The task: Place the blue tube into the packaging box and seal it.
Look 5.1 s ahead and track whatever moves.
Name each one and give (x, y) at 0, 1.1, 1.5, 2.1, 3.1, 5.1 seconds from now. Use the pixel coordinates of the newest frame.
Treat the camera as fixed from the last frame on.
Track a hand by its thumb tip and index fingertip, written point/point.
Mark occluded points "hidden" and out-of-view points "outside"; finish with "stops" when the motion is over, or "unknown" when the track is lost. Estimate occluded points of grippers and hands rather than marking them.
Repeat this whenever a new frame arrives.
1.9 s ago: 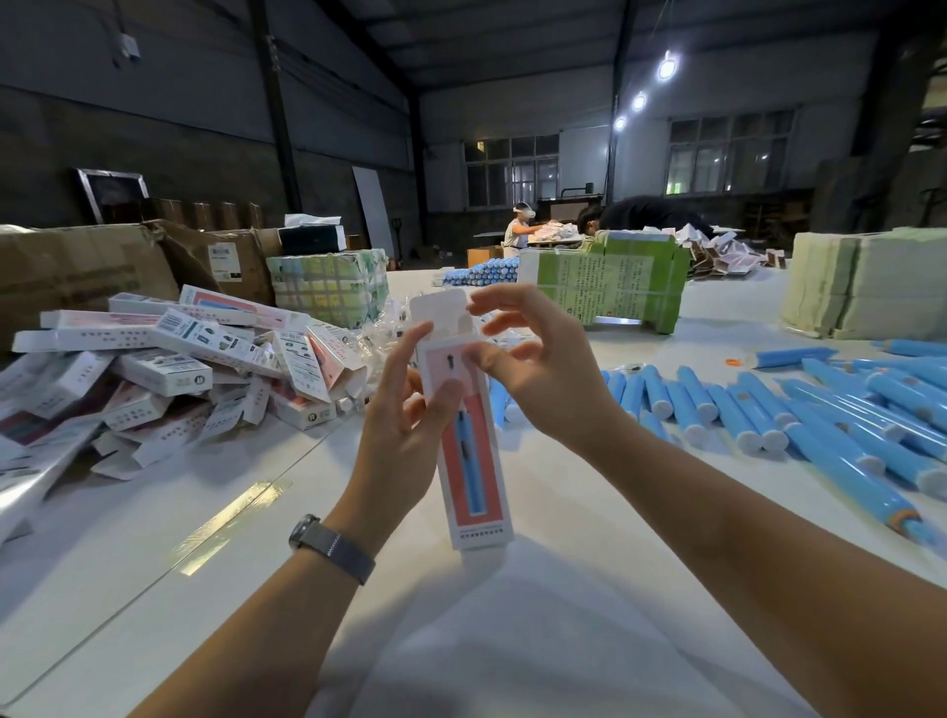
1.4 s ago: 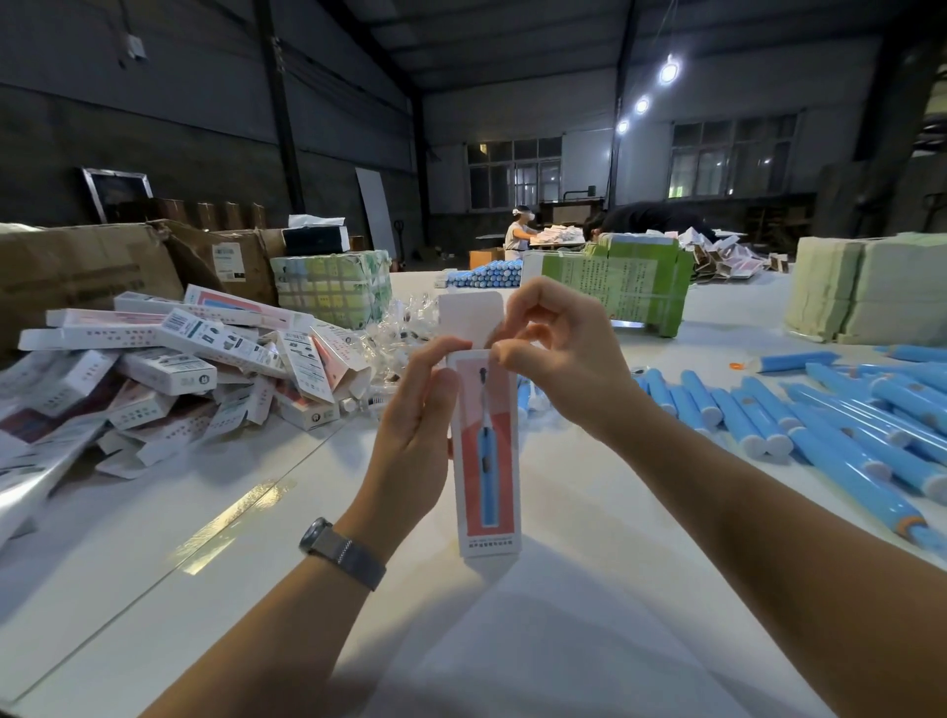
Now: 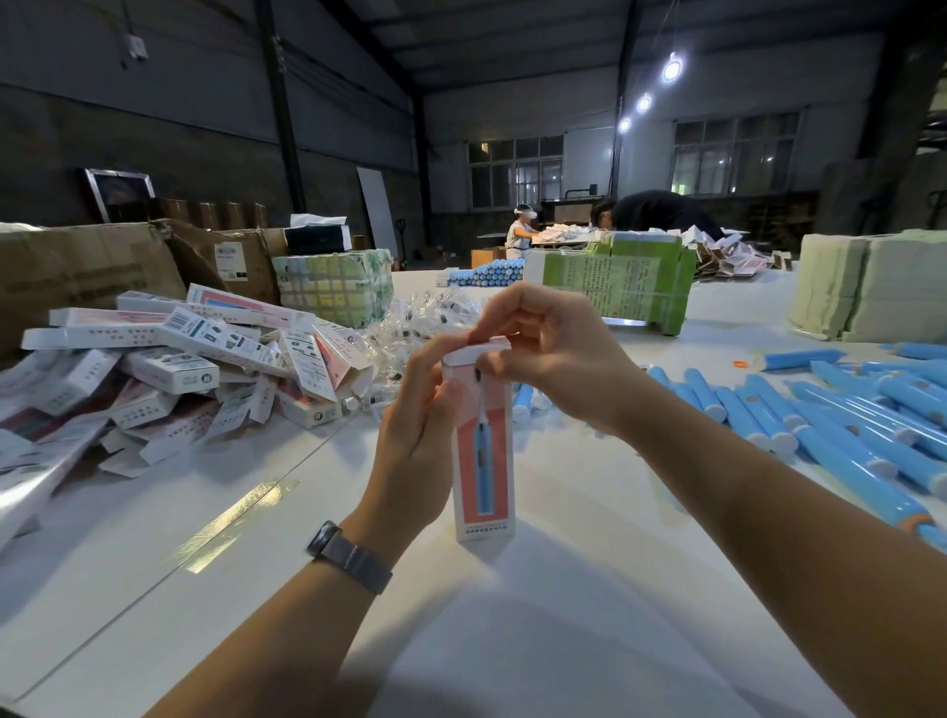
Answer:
pink and white toothbrush box: (481, 441) (482, 443) (482, 444) (483, 444) (480, 445) outside
left hand: (451, 369)/(485, 337) (441, 366)/(458, 330) (443, 367)/(456, 328) (445, 369)/(457, 346) (444, 359)/(448, 355) unknown
right hand: (483, 364)/(481, 337) (470, 339)/(464, 323) (478, 336)/(471, 336) (467, 342)/(478, 349) (477, 362)/(463, 349) unknown

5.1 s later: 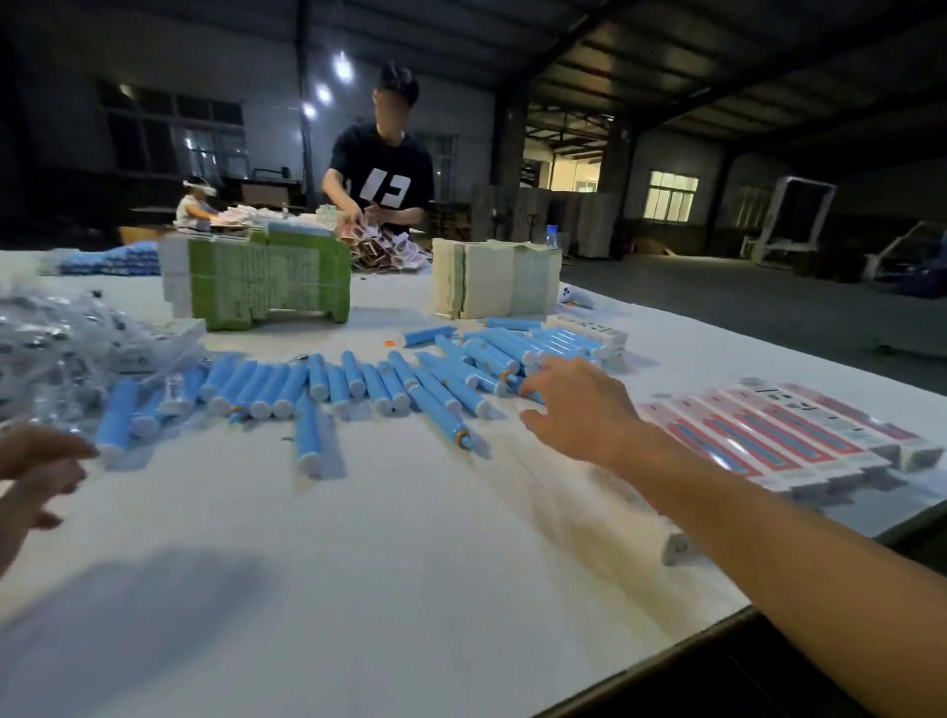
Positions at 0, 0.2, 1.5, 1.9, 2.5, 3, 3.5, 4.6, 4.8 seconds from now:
pink and white toothbrush box: hidden hidden outside (58, 435) (73, 458) (91, 458) (95, 461) outside outside
blue toothbrush handle tube: (306, 432) (306, 432) (306, 432) (306, 432) (305, 441) (238, 318) (111, 225) hidden hidden

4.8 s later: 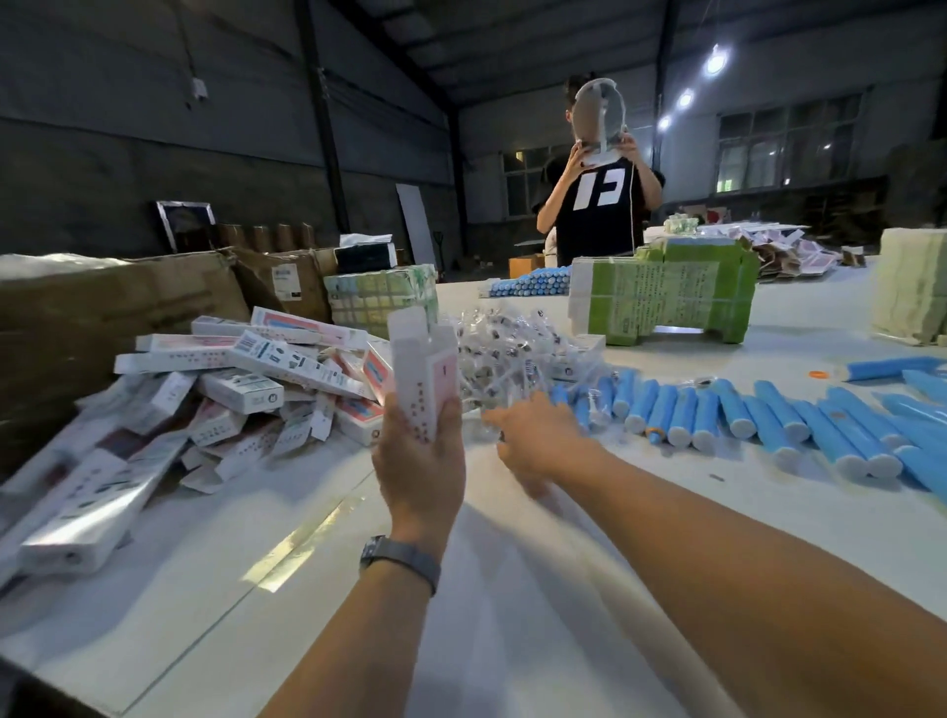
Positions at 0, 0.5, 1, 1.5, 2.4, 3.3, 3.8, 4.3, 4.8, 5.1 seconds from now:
pink and white toothbrush box: (429, 388) (485, 421) (618, 471) (629, 473) (584, 467) (597, 489) (590, 490) (596, 489) (604, 497) (602, 497)
brush head in clear wrapper: hidden (526, 323) (666, 256) hidden hidden hidden hidden hidden hidden hidden
left hand: (448, 390)/(407, 379) (506, 402)/(499, 391) (604, 428)/(587, 405) (608, 439)/(595, 410) (553, 413)/(526, 340) (554, 402)/(546, 376) (543, 398)/(538, 368) (546, 401)/(549, 369) (540, 397)/(541, 381) (543, 400)/(544, 364)
right hand: (509, 439)/(492, 423) (540, 318)/(529, 313) (654, 224)/(724, 190) (572, 355)/(579, 337) (579, 387)/(588, 336) (582, 392)/(599, 353) (582, 388)/(589, 335) (565, 385)/(570, 347) (562, 390)/(560, 379) (556, 379)/(564, 379)

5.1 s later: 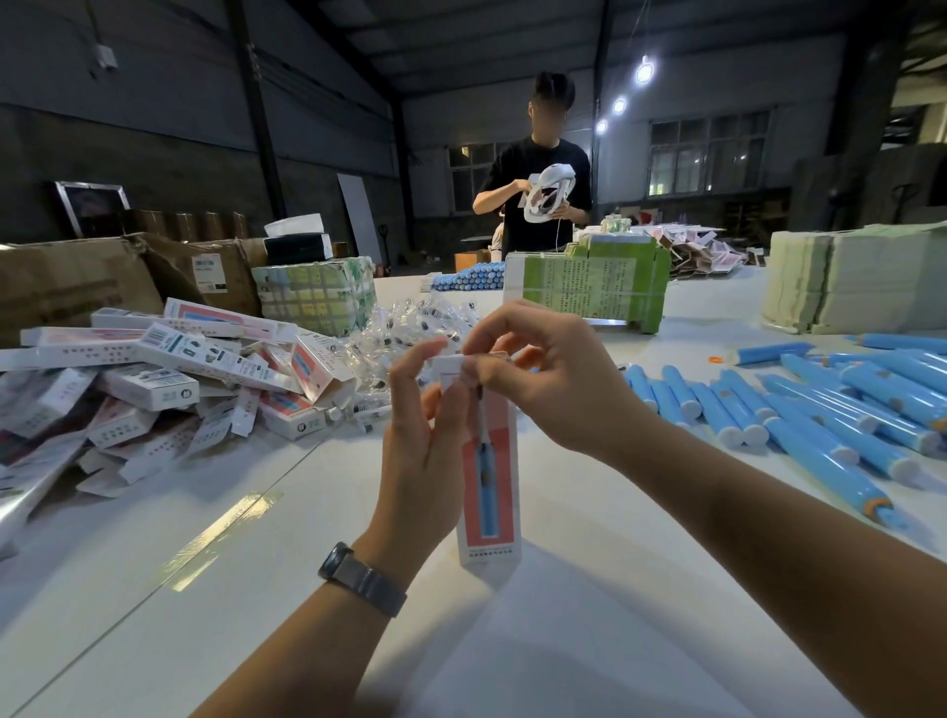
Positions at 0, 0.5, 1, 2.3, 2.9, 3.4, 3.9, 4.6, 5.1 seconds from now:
pink and white toothbrush box: (485, 462) (483, 463) (481, 463) (638, 482) outside outside hidden hidden hidden
pink and white toothbrush box: hidden hidden hidden (305, 427) (305, 427) (305, 427) (305, 427) (170, 444) (372, 419)
left hand: (452, 381)/(453, 347) (458, 382)/(463, 337) (456, 383)/(463, 347) (511, 424)/(499, 371) unknown
right hand: (464, 360)/(469, 360) (476, 349)/(477, 348) (475, 351)/(479, 352) (538, 410)/(565, 332) outside (756, 452)/(740, 436) (432, 414)/(418, 417) (414, 422)/(406, 432) (389, 462)/(394, 391)

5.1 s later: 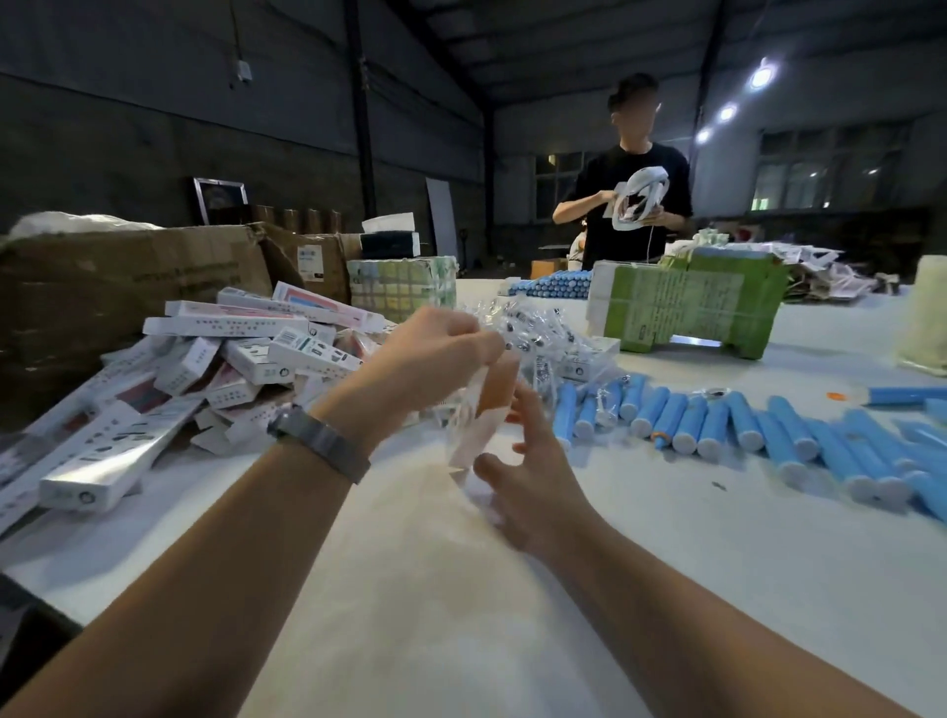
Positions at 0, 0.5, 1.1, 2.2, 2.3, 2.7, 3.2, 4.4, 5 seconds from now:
pink and white toothbrush box: (481, 412) (504, 418) (507, 420) (512, 429) (515, 430) (514, 435) (466, 417) (491, 422) (501, 424)
blue toothbrush handle tube: (564, 415) hidden hidden (543, 259) (531, 266) (510, 296) hidden hidden hidden
brush head in clear wrapper: hidden hidden hidden hidden hidden hidden hidden (489, 297) (512, 291)
left hand: (503, 345)/(491, 368) (503, 362)/(490, 338) (500, 384)/(493, 352) (504, 378)/(501, 348) (505, 379)/(505, 347) (505, 382)/(499, 346) (470, 366)/(452, 341) (491, 384)/(467, 345) (510, 386)/(486, 344)
right hand: (471, 459)/(483, 388) (549, 406)/(528, 399) (565, 438)/(555, 423) (535, 249)/(546, 224) (517, 267)/(536, 228) (491, 319)/(519, 204) (538, 326)/(523, 326) (510, 232)/(499, 236) (518, 232)/(533, 219)

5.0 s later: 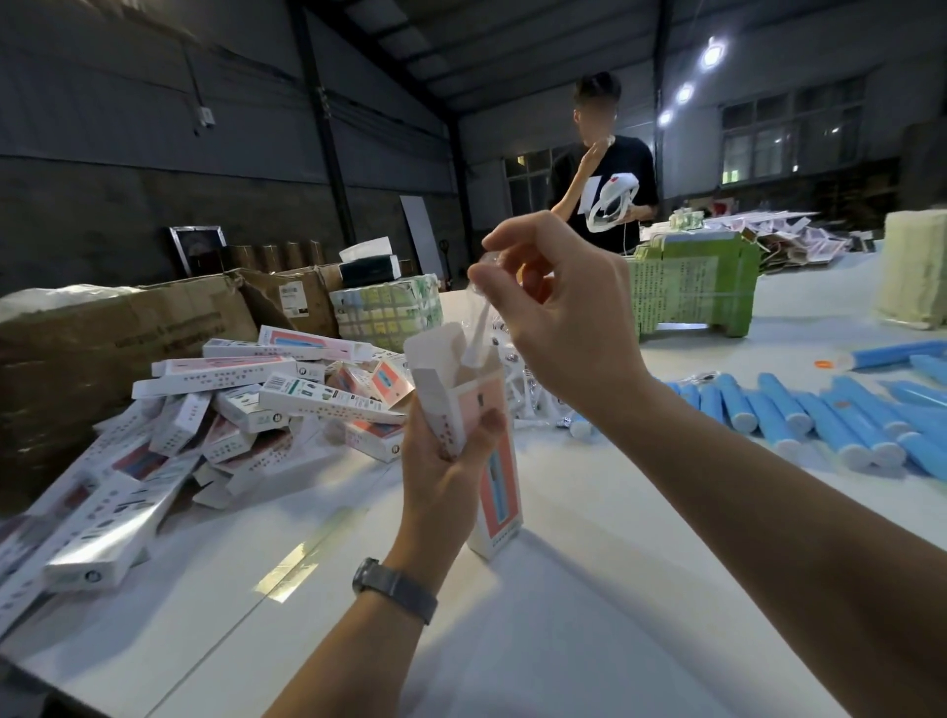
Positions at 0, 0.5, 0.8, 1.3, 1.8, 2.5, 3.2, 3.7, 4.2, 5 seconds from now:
pink and white toothbrush box: (479, 459) (483, 458) (518, 481) stops
left hand: (494, 407)/(466, 368) (482, 406)/(468, 366) (501, 408)/(495, 381) (501, 407)/(470, 346) (497, 400)/(488, 370) (471, 399)/(488, 368) (469, 397)/(473, 373) (467, 396)/(487, 371) (469, 397)/(492, 365) (477, 391)/(492, 374)
right hand: (477, 261)/(489, 246) (457, 363)/(466, 377) (495, 384)/(505, 329) (502, 391)/(520, 344) (501, 389)/(518, 348) (502, 398)/(523, 372) (506, 399)/(502, 342) (506, 398)/(516, 376) (509, 373)/(518, 379) (508, 374)/(514, 376)

